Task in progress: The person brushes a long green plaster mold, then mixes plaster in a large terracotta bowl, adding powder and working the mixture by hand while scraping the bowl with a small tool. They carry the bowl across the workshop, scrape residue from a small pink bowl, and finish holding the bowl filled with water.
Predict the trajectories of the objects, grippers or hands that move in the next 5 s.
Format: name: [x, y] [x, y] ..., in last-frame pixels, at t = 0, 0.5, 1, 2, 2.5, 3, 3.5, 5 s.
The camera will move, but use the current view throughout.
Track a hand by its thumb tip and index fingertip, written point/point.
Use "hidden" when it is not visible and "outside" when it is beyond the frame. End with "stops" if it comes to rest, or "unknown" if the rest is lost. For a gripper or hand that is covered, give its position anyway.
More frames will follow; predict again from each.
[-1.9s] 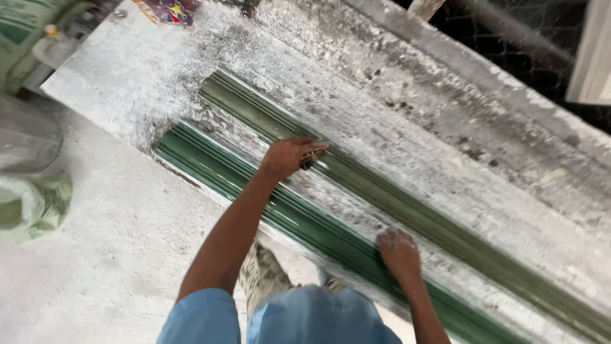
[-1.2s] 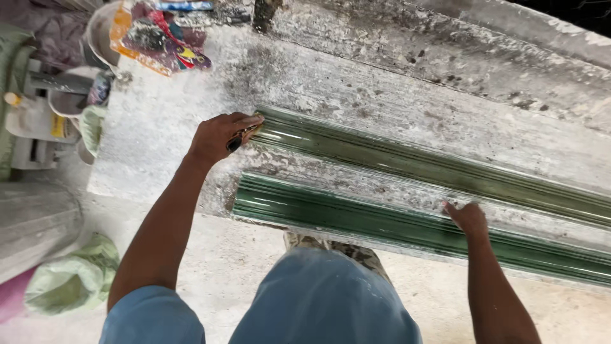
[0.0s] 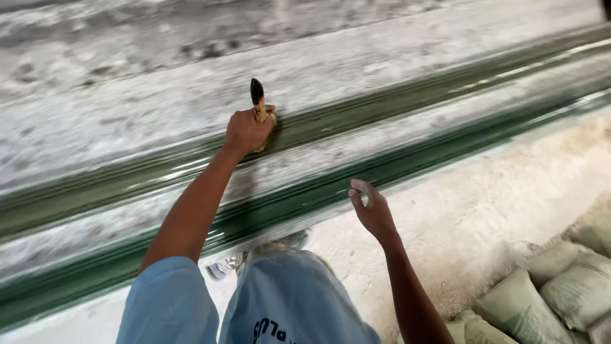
paintbrush with wooden handle: [260, 109] [415, 77] [512, 59] outside outside [488, 69] [355, 102] outside
left hand: [275, 119]/[273, 112] [408, 86]/[395, 88] [497, 73]/[487, 66] outside/[595, 32] [600, 50]/[597, 40] [472, 74]/[457, 75] [343, 99]/[334, 101] outside
right hand: [351, 191]/[354, 182] [434, 172]/[433, 163] [517, 137]/[515, 131] [549, 97]/[549, 93] [542, 102]/[539, 97] [541, 80]/[548, 78] [407, 122]/[402, 115] [123, 222]/[127, 217]

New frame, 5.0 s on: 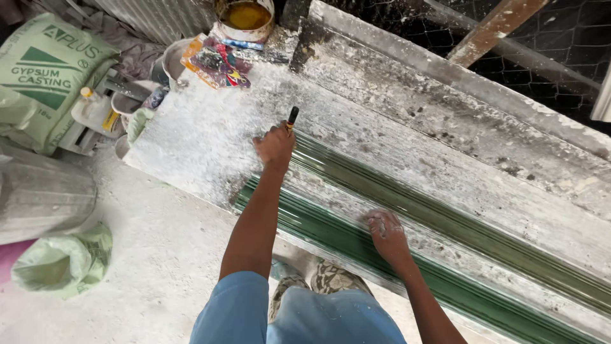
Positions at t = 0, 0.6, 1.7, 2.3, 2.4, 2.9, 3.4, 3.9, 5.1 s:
paintbrush with wooden handle: [289, 125] [194, 134] [260, 14] [258, 10] stops
large terracotta-colored bowl: [181, 61] [181, 61] [181, 61] [201, 73] [205, 78] [158, 60] [214, 126] [178, 107] [178, 107]
small black rectangular container: hidden hidden [200, 78] [200, 78] [200, 78] [148, 63] [202, 131] [182, 97] [201, 124]
left hand: [293, 130]/[285, 122] [206, 130]/[202, 129] [277, 23]/[276, 28] [179, 76]/[158, 81] [195, 81]/[182, 97] [142, 85]/[146, 83] [167, 151]/[177, 152] [128, 110]/[108, 89] [187, 98]/[203, 98]
right hand: [371, 220]/[370, 217] [315, 179]/[314, 175] [244, 120]/[255, 104] [249, 131]/[262, 117] [249, 129]/[261, 116] [269, 119]/[271, 114] [200, 147]/[207, 113] [179, 98]/[205, 81] [216, 100]/[224, 108]

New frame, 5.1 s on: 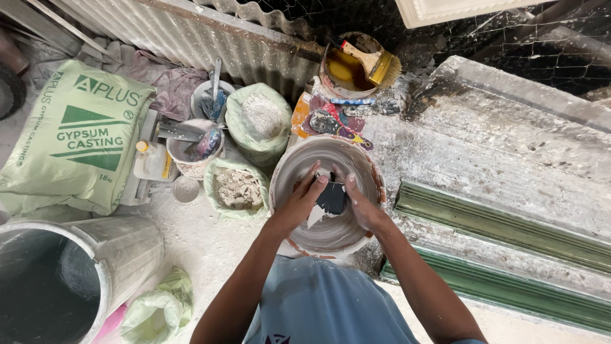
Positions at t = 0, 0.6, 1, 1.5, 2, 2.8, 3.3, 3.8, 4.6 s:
small black rectangular container: [328, 196] [330, 186] [331, 175] [332, 184] [333, 176] [335, 176] [330, 177] [282, 99] [350, 116]
left hand: [322, 178]/[317, 163] [321, 170]/[308, 157] [343, 187]/[311, 158] [333, 190]/[328, 172] [313, 166]/[308, 155] [306, 175]/[301, 151] [312, 169]/[310, 146] [260, 100]/[251, 80] [274, 141]/[284, 139]
right hand: [352, 175]/[334, 167] [350, 170]/[329, 181] [337, 188]/[329, 187] [337, 201]/[341, 163] [339, 201]/[351, 161] [343, 206]/[355, 170] [354, 161]/[330, 178] [395, 159]/[389, 159] [366, 208]/[366, 196]

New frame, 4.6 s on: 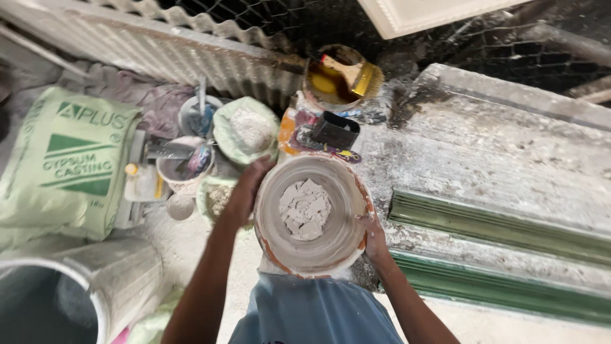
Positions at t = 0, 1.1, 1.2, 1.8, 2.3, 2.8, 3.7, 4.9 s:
large terracotta-colored bowl: [313, 214] [309, 222] [311, 218] [307, 220] [310, 216] [317, 222] [335, 204] [332, 196]
left hand: [261, 161]/[272, 155] [240, 185]/[231, 174] [258, 177]/[252, 167] [259, 221]/[251, 199] [247, 176]/[249, 169] [277, 230]/[278, 202] [276, 204]/[293, 191] [263, 209]/[281, 198]
right hand: [360, 217]/[360, 205] [352, 191]/[355, 162] [353, 205]/[360, 186] [340, 180]/[349, 170] [357, 208]/[363, 183] [362, 181]/[360, 160] [353, 215]/[347, 202] [346, 213]/[343, 200]

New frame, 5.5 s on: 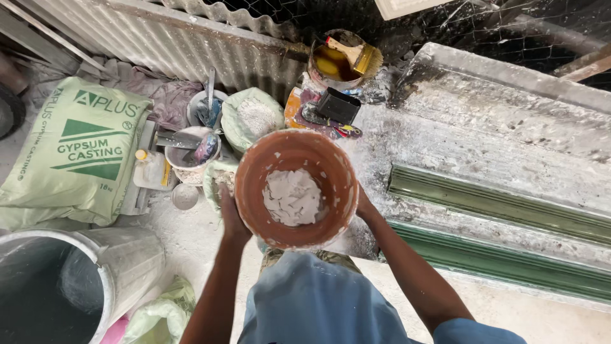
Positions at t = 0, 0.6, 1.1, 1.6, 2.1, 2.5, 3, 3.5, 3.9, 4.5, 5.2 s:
large terracotta-colored bowl: [297, 189] [301, 188] [299, 188] [301, 184] [299, 180] [294, 178] [291, 181] [287, 186] [292, 192] [286, 195] [287, 197]
small scraper with purple and yellow handle: [332, 124] [330, 123] [301, 163] [333, 196] [308, 155] [327, 175] [306, 189] [296, 181] [290, 177] [271, 176] hidden
left hand: [241, 185]/[255, 172] [252, 179]/[251, 166] [315, 170]/[292, 150] [326, 200]/[338, 177] [312, 175]/[314, 152] [317, 185]/[326, 162] [307, 200]/[307, 176] [299, 193]/[290, 181] [297, 197]/[288, 183] [273, 192]/[267, 188] [263, 188]/[257, 178]
right hand: [331, 182]/[328, 169] [342, 130]/[347, 117] [333, 187]/[329, 174] [360, 155]/[343, 148] [363, 145]/[337, 142] [357, 142]/[335, 139] [323, 149]/[318, 126] [275, 149]/[259, 137] [271, 163]/[253, 156] [260, 166]/[247, 159] [249, 174]/[244, 168]

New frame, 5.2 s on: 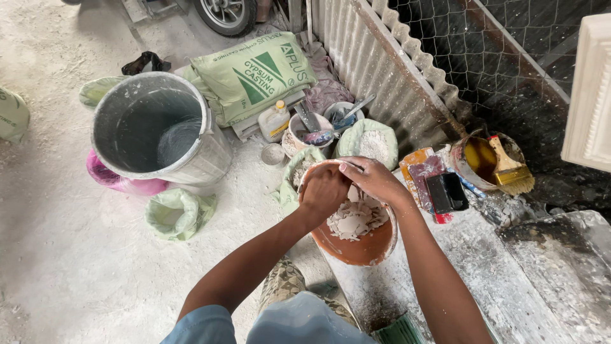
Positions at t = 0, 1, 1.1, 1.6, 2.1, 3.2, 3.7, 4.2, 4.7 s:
large terracotta-colored bowl: [347, 212] [350, 209] [351, 209] [355, 214] [362, 213] [363, 204] [368, 207] [382, 219] [380, 213]
small scraper with purple and yellow handle: hidden [372, 214] [373, 214] [360, 203] [378, 209] [355, 180] [366, 178] [403, 225] [397, 223]
left hand: [336, 191]/[339, 181] [365, 231]/[356, 220] [360, 223]/[353, 220] [353, 228]/[353, 213] [364, 236]/[362, 229] [337, 182]/[339, 179] [346, 189]/[356, 174] [410, 246]/[404, 246] [405, 239]/[397, 232]
right hand: [342, 168]/[341, 163] [358, 163]/[354, 159] [362, 163]/[358, 160] [360, 169]/[352, 164] [371, 166]/[363, 162] [387, 160]/[382, 158] [395, 165]/[387, 161] [438, 199]/[425, 187] [429, 190]/[418, 182]

